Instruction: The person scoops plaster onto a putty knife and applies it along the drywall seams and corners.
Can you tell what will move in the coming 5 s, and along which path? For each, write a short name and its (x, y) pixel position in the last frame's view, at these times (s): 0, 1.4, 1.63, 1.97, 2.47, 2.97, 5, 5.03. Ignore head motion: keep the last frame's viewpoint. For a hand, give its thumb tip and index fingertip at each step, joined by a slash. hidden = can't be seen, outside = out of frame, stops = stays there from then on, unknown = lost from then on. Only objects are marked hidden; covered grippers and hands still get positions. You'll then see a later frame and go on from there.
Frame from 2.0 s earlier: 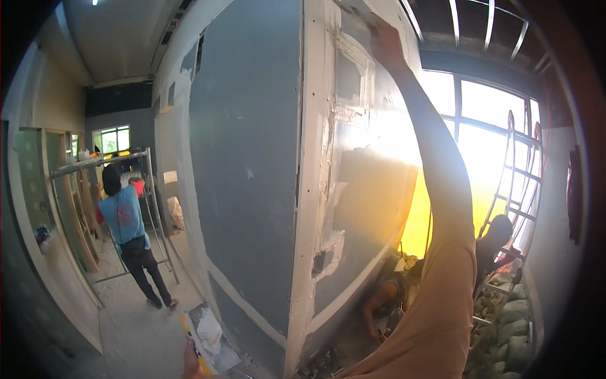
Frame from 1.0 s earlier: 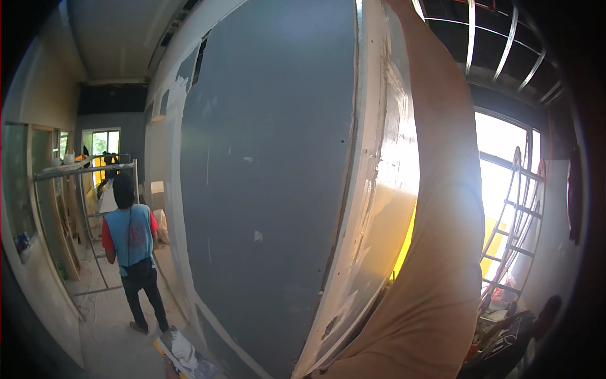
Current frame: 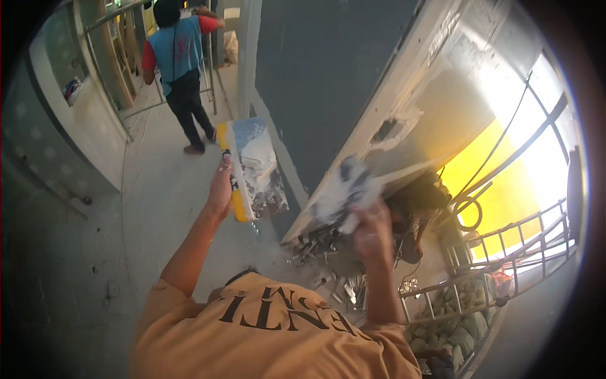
wide taping knife with yellow handle: (253, 171) (238, 198) (197, 147) (201, 108) (223, 88) (247, 110) (247, 189) (247, 191)
small flat metal putty scraper: (343, 192) (546, 141) hidden hidden hidden hidden hidden hidden
left hand: (228, 167)/(243, 161) (218, 190)/(238, 184) (178, 136)/(197, 127) (191, 84)/(208, 80) (215, 70)/(231, 68) (231, 108)/(244, 102) unknown
right hand: (365, 220)/(369, 202) (543, 164)/(547, 156) unknown

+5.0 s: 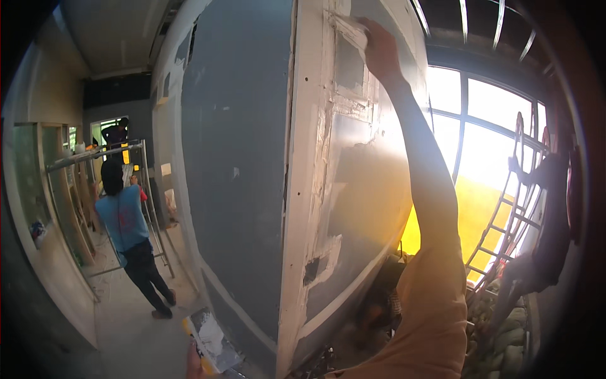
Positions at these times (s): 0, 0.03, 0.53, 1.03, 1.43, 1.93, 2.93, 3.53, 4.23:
wide taping knife with yellow handle: (212, 343) (213, 344) (218, 360) outside outside (408, 377) outside outside outside
small flat metal putty scraper: (348, 28) (357, 32) outside outside outside outside (405, 361) (389, 375) outside
right hand: (364, 34)/(356, 19) (374, 41)/(366, 24) outside outside outside outside/(408, 375) (415, 364)/(411, 358) (400, 375)/(395, 375) outside/(357, 375)

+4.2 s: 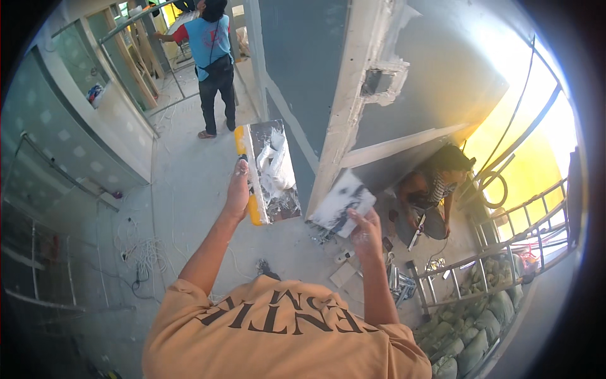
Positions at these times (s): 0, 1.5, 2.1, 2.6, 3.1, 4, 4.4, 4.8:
wide taping knife with yellow handle: (268, 172) (199, 146) (198, 146) (208, 156) (228, 112) (279, 149) (224, 117) (184, 108)
small flat metal putty scraper: (342, 204) hidden hidden hidden (278, 104) (313, 152) outside hidden
left hand: (243, 162)/(255, 157) (176, 140)/(197, 135) (185, 136)/(204, 134) (189, 146)/(208, 142) (207, 104)/(218, 102) (263, 136)/(277, 143) (212, 107)/(228, 111) (174, 99)/(188, 98)

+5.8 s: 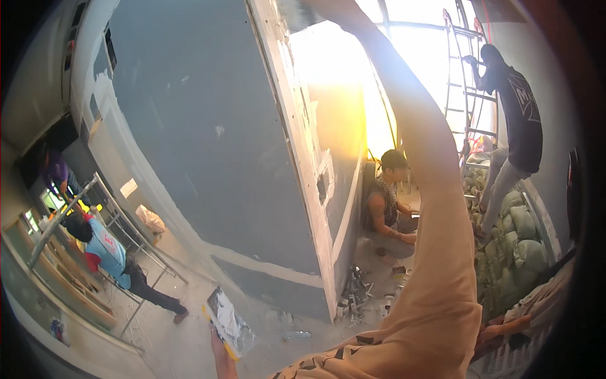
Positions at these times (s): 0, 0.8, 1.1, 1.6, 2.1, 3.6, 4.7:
wide taping knife with yellow handle: (228, 323) (248, 280) (264, 288) (253, 310) (219, 322) (254, 294) (201, 300)
small flat metal putty scraper: (300, 13) (278, 284) (291, 280) (316, 257) (269, 33) (338, 144) hidden
left hand: (207, 326)/(217, 315) (238, 280)/(235, 272) (248, 286)/(248, 277) (238, 305)/(254, 298) (202, 320)/(216, 311) (230, 296)/(248, 284) (181, 308)/(188, 293)
right hand: (300, 1)/outside (283, 287)/(283, 276) (297, 282)/(294, 276) (327, 260)/(319, 253) (269, 25)/(271, 25) (352, 148)/(350, 135) outside

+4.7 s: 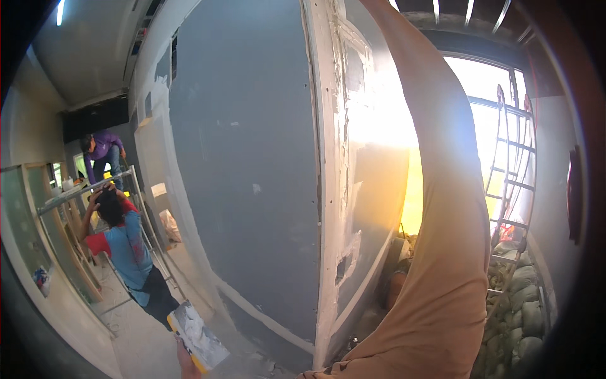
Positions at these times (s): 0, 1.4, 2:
wide taping knife with yellow handle: (197, 338) (306, 364) (321, 378)
small flat metal putty scraper: hidden (362, 203) (366, 372)
left hand: (175, 337)/(187, 327) (283, 367)/(298, 355) (309, 373)/(329, 363)
right hand: outside (377, 214)/(367, 206) outside

